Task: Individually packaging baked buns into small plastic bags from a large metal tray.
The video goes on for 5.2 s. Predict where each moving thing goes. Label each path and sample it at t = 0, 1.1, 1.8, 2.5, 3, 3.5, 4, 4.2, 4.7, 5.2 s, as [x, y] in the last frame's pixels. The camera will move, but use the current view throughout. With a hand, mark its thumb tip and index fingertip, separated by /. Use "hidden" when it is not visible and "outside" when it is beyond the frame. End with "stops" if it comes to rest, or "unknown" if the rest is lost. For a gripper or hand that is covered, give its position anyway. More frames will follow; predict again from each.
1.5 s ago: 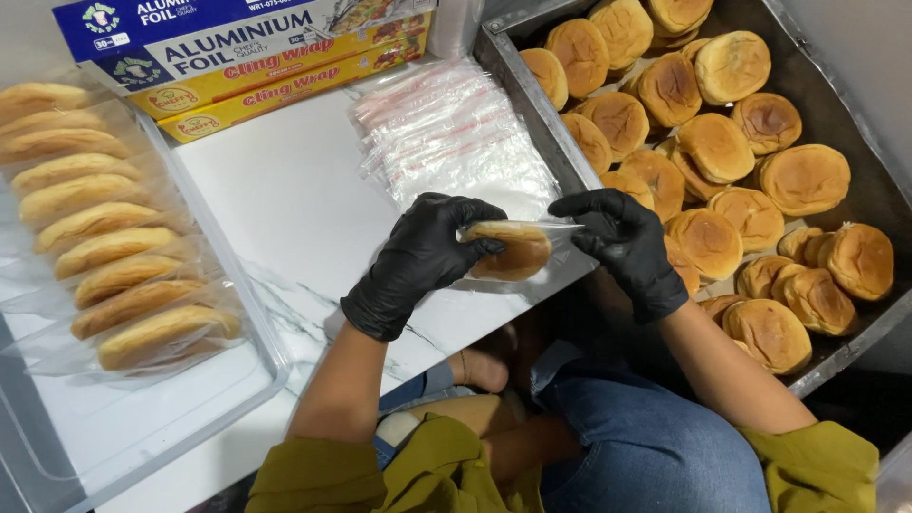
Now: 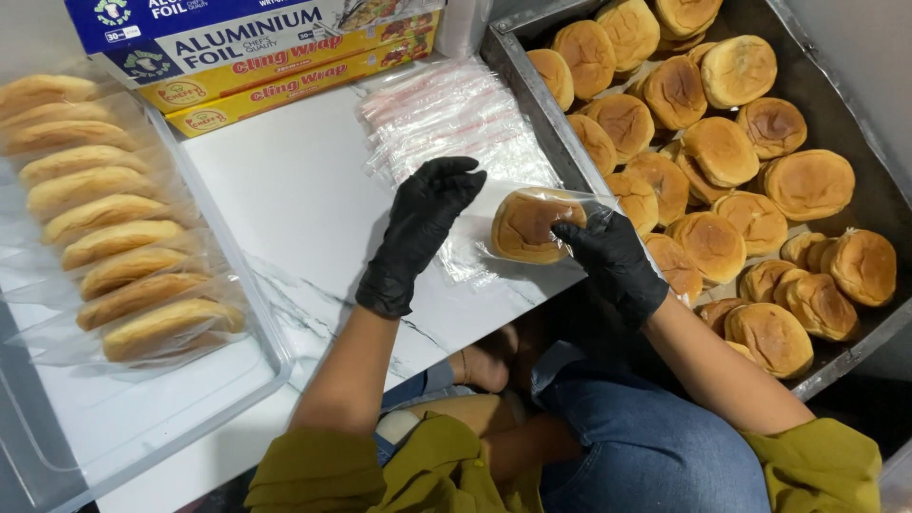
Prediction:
bun in a clear plastic bag: [537, 227] [554, 208] [548, 217] [564, 201] [539, 209] [515, 190] [517, 192] [522, 195] [527, 197] [548, 223]
left hand: [485, 179]/[474, 160] [495, 187]/[487, 164] [517, 212]/[498, 174] [556, 248]/[546, 203] [522, 209]/[527, 193] [497, 191]/[497, 176] [500, 194]/[498, 175] [505, 197]/[505, 179] [512, 194]/[507, 178] [542, 228]/[531, 198]
right hand: [557, 223]/[572, 230] [565, 208]/[575, 191] [557, 217]/[569, 201] [569, 197]/[576, 180] [557, 201]/[570, 206] [569, 207]/[579, 192] [578, 198]/[585, 195] [567, 205]/[576, 206] [621, 191]/[626, 168] [552, 240]/[574, 196]

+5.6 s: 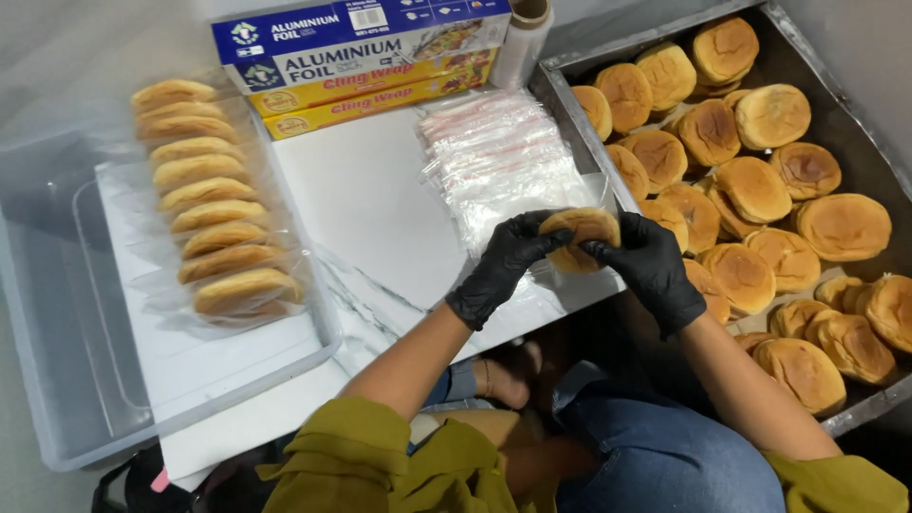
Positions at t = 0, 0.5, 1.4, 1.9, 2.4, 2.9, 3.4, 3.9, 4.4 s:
bun in a clear plastic bag: [580, 238] [583, 243] [596, 234] [625, 223] [628, 223] [617, 226] [609, 231] [595, 237] [583, 244]
left hand: [575, 234]/[564, 209] [511, 200]/[519, 179] [570, 243]/[562, 209] [577, 277]/[575, 247] [576, 270]/[573, 251] [579, 264]/[570, 260] [572, 253]/[572, 242] [556, 242]/[573, 204] [566, 208]/[573, 183]
right hand: [577, 247]/[594, 231] [586, 247]/[601, 232] [592, 236]/[608, 226] [611, 217]/[628, 218] [616, 216]/[630, 215] [609, 222]/[627, 216] [607, 229]/[613, 211] [593, 239]/[607, 219] [578, 247]/[595, 227]

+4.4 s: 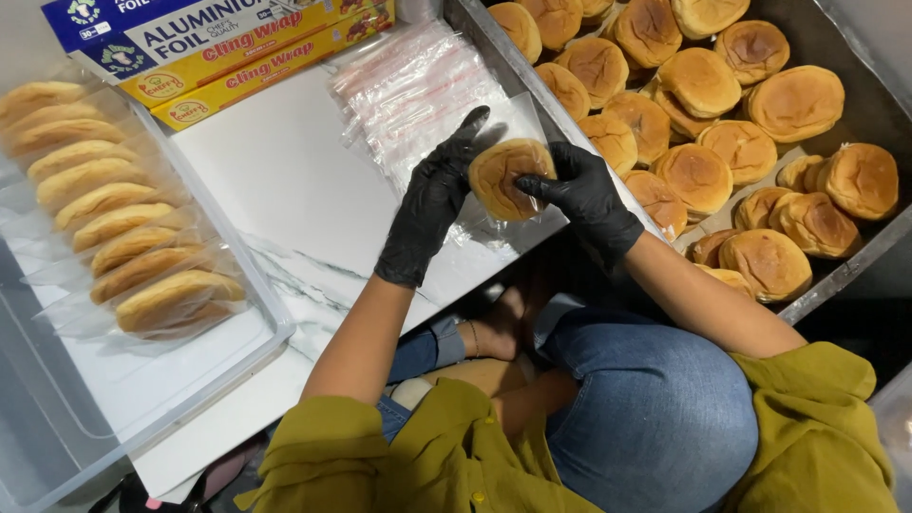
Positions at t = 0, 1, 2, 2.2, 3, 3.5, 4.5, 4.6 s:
bun in a clear plastic bag: [512, 180] [502, 199] [554, 135] [542, 140] [441, 198] [142, 362] [175, 328] [173, 327]
left hand: [481, 144]/[485, 115] [453, 144]/[434, 125] [491, 184]/[488, 149] [524, 185]/[455, 111] [171, 431]/[162, 411] [100, 430]/outside [189, 355]/[133, 332] [184, 357]/[126, 334]
right hand: [505, 184]/[521, 159] [493, 206]/[507, 179] [545, 128]/[557, 111] [539, 133]/[549, 117] [451, 198]/[448, 164] [172, 367]/[97, 346] [226, 318]/[175, 292] [230, 313]/[180, 288]

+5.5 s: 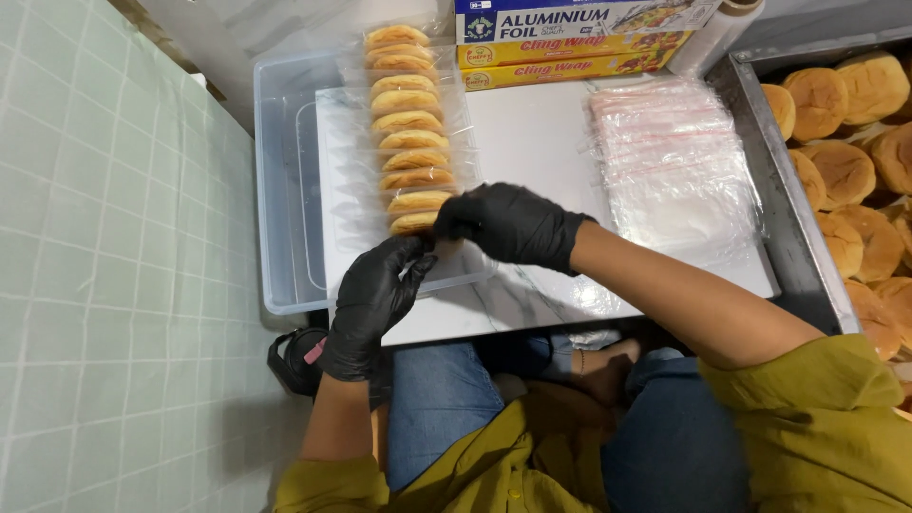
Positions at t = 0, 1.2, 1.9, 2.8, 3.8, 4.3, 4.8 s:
empty clear plastic bag: hidden hidden hidden [691, 209] [688, 241] [681, 250] [677, 242]
left hand: [436, 258]/[429, 248] [593, 259]/[600, 245] [656, 214]/[672, 183] [671, 181]/[625, 113] [664, 206]/[659, 190] [656, 187]/[648, 189] [644, 183]/[637, 179]
right hand: [451, 236]/[446, 231] [647, 121]/[646, 122] [709, 186]/[715, 157] [740, 187]/[748, 178] [726, 196]/[735, 185] [731, 200]/[737, 192] [745, 192]/[751, 182]

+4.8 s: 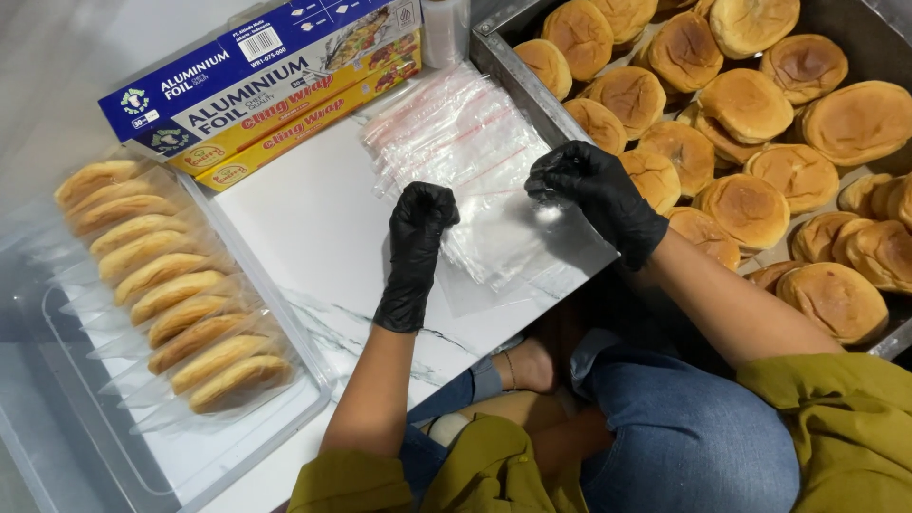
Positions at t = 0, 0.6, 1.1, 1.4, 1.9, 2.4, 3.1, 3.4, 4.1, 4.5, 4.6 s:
empty clear plastic bag: [507, 248] [513, 248] [513, 250] [513, 250] [512, 251] [504, 249] [512, 199] [508, 173] [540, 143] stops
left hand: [452, 197]/[443, 198] [480, 214]/[458, 215] [478, 210]/[474, 199] [478, 209]/[472, 199] [477, 208]/[469, 199] [470, 203]/[462, 194] [441, 195]/[454, 196] [409, 179]/[425, 189] [452, 199]/[456, 200] [476, 212]/[478, 207] [473, 209]/[476, 206]
right hand: [537, 177]/[541, 161] [529, 186]/[538, 169] [534, 177]/[538, 166] [539, 178]/[541, 172] [542, 170]/[542, 166] [528, 216]/[525, 183] [546, 156]/[555, 151] [553, 149]/[560, 145] [608, 121]/[613, 125] stops

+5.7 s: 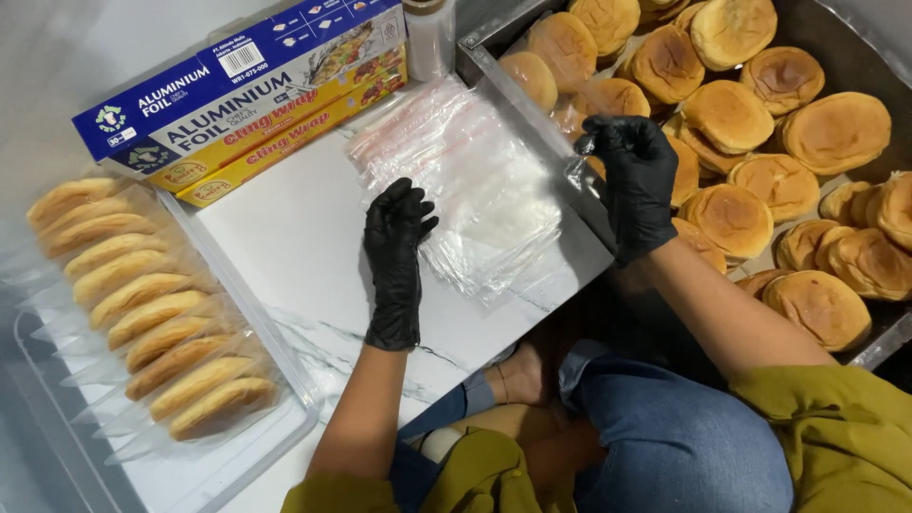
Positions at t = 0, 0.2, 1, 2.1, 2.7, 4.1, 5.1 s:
empty clear plastic bag: [544, 107] [508, 144] [480, 188] [475, 172] [564, 98] [502, 248] [492, 256]
left hand: [416, 201]/[403, 184] [475, 232]/[445, 181] [503, 247]/[486, 223] [505, 244]/[471, 194] [466, 229]/[463, 198] [479, 238]/[471, 207] [461, 238]/[455, 233]
right hand: [600, 119]/[601, 123] [585, 136]/[591, 138] [542, 155]/[551, 153] [542, 163]/[551, 159] [644, 100]/[642, 105] [533, 209]/[530, 199] [533, 200]/[524, 210]

